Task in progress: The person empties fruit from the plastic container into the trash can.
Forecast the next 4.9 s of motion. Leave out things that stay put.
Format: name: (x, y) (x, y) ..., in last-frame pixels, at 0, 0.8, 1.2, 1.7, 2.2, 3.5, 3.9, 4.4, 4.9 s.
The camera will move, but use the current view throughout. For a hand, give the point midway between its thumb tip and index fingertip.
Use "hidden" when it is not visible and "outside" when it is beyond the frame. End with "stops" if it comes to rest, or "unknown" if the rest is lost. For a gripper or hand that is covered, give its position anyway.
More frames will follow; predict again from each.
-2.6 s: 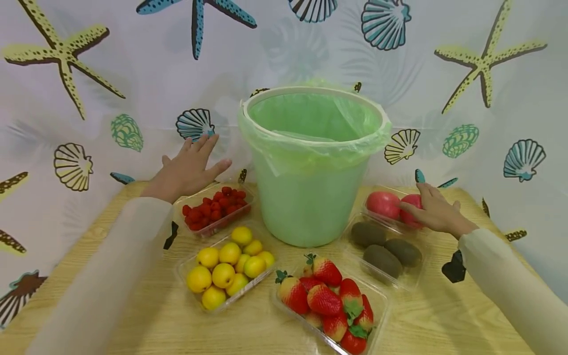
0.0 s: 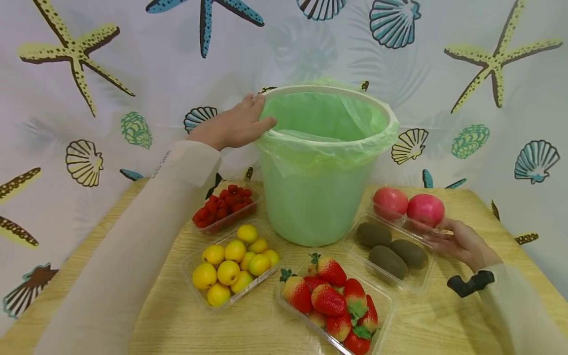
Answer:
small clear plastic tray: (406, 215) (428, 190) (436, 168) (445, 138) (458, 118) (367, 92) (349, 100) (330, 115) (326, 123)
light red apple: (390, 203) (409, 177) (414, 154) (421, 129) (434, 109) (345, 85) (327, 95) (311, 123) hidden
deep pink apple: (425, 211) (447, 189) (457, 164) (469, 132) (483, 115) (390, 81) (370, 81) (342, 95) (322, 125)
right hand: (402, 219) (421, 195) (430, 168) (442, 140) (456, 122) (375, 93) (354, 96) (335, 112) (321, 138)

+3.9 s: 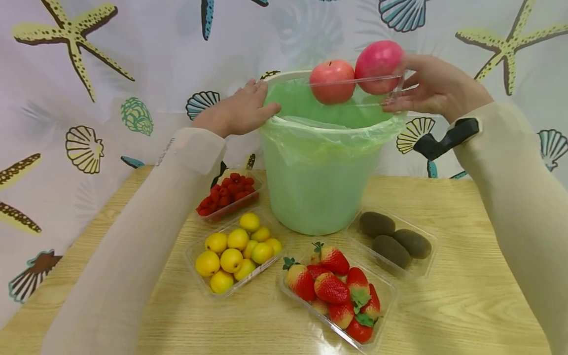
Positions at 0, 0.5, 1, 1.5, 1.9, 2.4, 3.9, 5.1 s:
small clear plastic tray: (357, 87) (336, 103) (333, 111) (335, 113) (338, 112) (337, 103) (435, 90) (453, 163)
light red apple: (333, 82) (316, 111) hidden hidden hidden hidden hidden hidden
deep pink apple: (380, 67) (350, 83) (329, 114) (325, 121) hidden hidden hidden hidden
right hand: (360, 83) (340, 100) (326, 127) (326, 127) (325, 126) (327, 116) (438, 85) (449, 158)

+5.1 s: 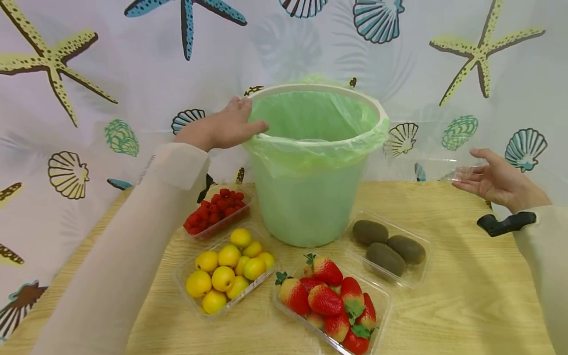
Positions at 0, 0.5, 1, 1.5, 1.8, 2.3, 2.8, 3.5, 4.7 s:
small clear plastic tray: (437, 166) (413, 193) (390, 208) stops
right hand: (434, 161) (406, 188) (389, 202) (389, 210) (395, 215) (402, 237) (398, 257) (397, 257) (401, 251)

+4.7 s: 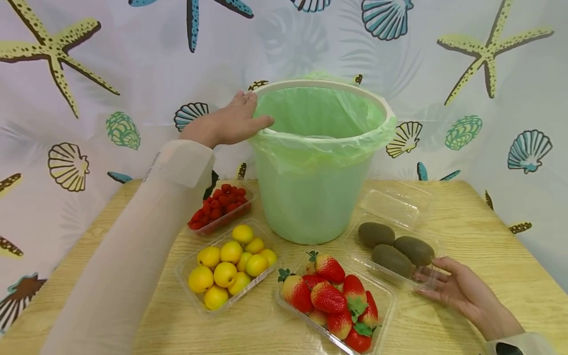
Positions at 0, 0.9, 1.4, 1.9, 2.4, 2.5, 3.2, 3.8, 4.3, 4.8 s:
larger clear plastic tray: (395, 252) (400, 250) (406, 243) (417, 225) (424, 208) (427, 204) (450, 162) (460, 130) (448, 108) (426, 97)
brown kiwi: (376, 235) (381, 229) (389, 221) (399, 205) (406, 189) (408, 183) (431, 146) (441, 115) (428, 94) (405, 82)
brown kiwi: (392, 261) (397, 257) (406, 249) (417, 230) (424, 212) (426, 208) (448, 165) (456, 132) (445, 110) (423, 98)
brown kiwi: (414, 250) (419, 249) (428, 241) (441, 223) (449, 206) (452, 201) (479, 161) (489, 130) (478, 108) (456, 94)
right hand: (403, 250) (406, 254) (415, 248) (428, 230) (430, 206) (435, 198) (462, 168) (466, 139) (452, 114) (438, 103)

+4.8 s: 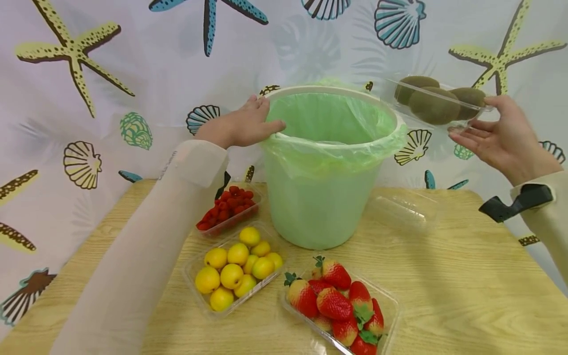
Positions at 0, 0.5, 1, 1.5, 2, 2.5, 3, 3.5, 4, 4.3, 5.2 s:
larger clear plastic tray: (437, 105) (402, 101) (372, 102) (334, 113) (324, 122) (333, 122) (331, 126) (333, 125) (340, 120) (338, 120) (334, 116)
brown kiwi: (415, 90) (383, 84) (354, 87) (318, 105) (301, 122) (304, 135) hidden hidden hidden hidden hidden
brown kiwi: (434, 106) (402, 101) (374, 102) (339, 115) (325, 131) (332, 141) hidden hidden hidden hidden hidden
brown kiwi: (467, 103) (432, 93) (400, 86) (359, 95) (337, 106) (329, 122) (326, 136) hidden hidden hidden hidden
right hand: (449, 110) (415, 103) (389, 98) (351, 100) (329, 109) (321, 118) (313, 128) (312, 127) (320, 114) (323, 109) (343, 92)

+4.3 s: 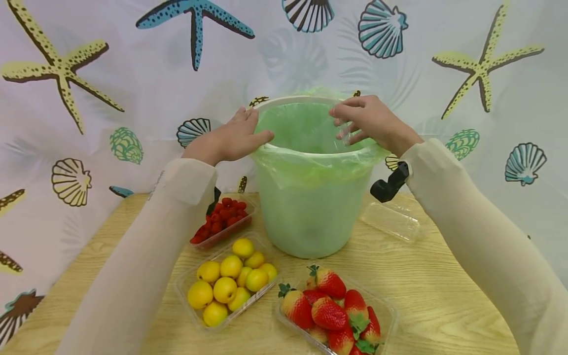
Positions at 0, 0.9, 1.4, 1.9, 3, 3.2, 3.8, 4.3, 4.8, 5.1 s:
larger clear plastic tray: (327, 128) (322, 124) (336, 103) (364, 100) (426, 115) (435, 117) (454, 153) (444, 187) (424, 213) (414, 221)
right hand: (312, 118) (331, 100) (353, 96) (378, 97) (441, 112) (446, 119) (456, 152) (444, 184) (426, 203) (417, 211)

